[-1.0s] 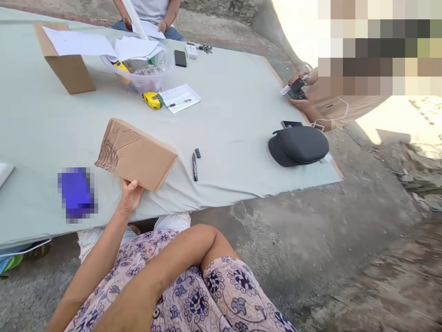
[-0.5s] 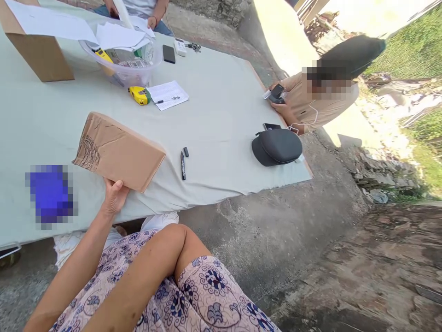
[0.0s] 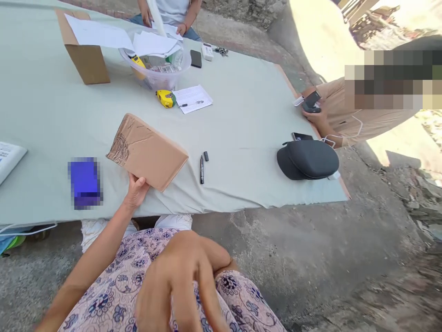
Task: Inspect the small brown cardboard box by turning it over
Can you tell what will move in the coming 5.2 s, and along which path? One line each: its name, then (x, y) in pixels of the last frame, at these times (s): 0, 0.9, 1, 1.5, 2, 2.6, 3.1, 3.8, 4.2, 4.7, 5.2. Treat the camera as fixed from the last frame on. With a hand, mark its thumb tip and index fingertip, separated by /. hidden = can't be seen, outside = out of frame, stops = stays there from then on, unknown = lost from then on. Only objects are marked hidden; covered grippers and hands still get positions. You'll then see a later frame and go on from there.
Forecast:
small brown cardboard box with black scribbles: (147, 152) (161, 147) stops
left hand: (144, 177)/(137, 160) (144, 159)/(140, 146) (154, 168)/(140, 147) (163, 171)/(143, 149) (160, 171)/(141, 150) (161, 173)/(142, 151) (161, 172)/(141, 151) (161, 172)/(141, 150) (161, 173)/(141, 150) (161, 173)/(141, 152) (158, 172)/(141, 150)
right hand: (171, 323)/(157, 297) (180, 168)/(181, 158) (179, 168)/(181, 159) (179, 169)/(184, 159) (176, 170)/(183, 161) (177, 171)/(184, 163) (177, 171)/(183, 163) (177, 171)/(183, 163) (177, 172)/(183, 163) (177, 172)/(184, 164) (181, 170)/(182, 161)

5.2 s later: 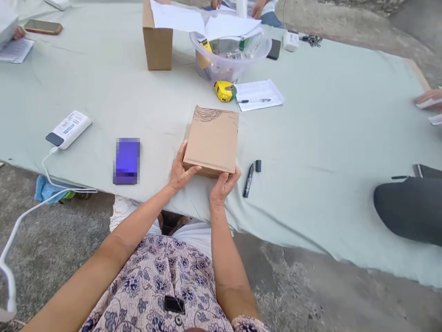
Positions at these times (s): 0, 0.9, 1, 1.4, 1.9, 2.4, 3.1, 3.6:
left hand: (200, 167)/(186, 140) (188, 169)/(179, 157) (182, 167)/(169, 148) (201, 161)/(205, 145) (201, 163)/(204, 149) (187, 158)/(191, 142) (178, 158)/(184, 155) (178, 160)/(185, 156)
right hand: (227, 173)/(229, 163) (209, 163)/(209, 149) (206, 163)/(207, 150) (201, 163)/(203, 150) (206, 175)/(213, 162) (210, 176)/(220, 161) (223, 179)/(226, 169) (225, 177)/(226, 173)

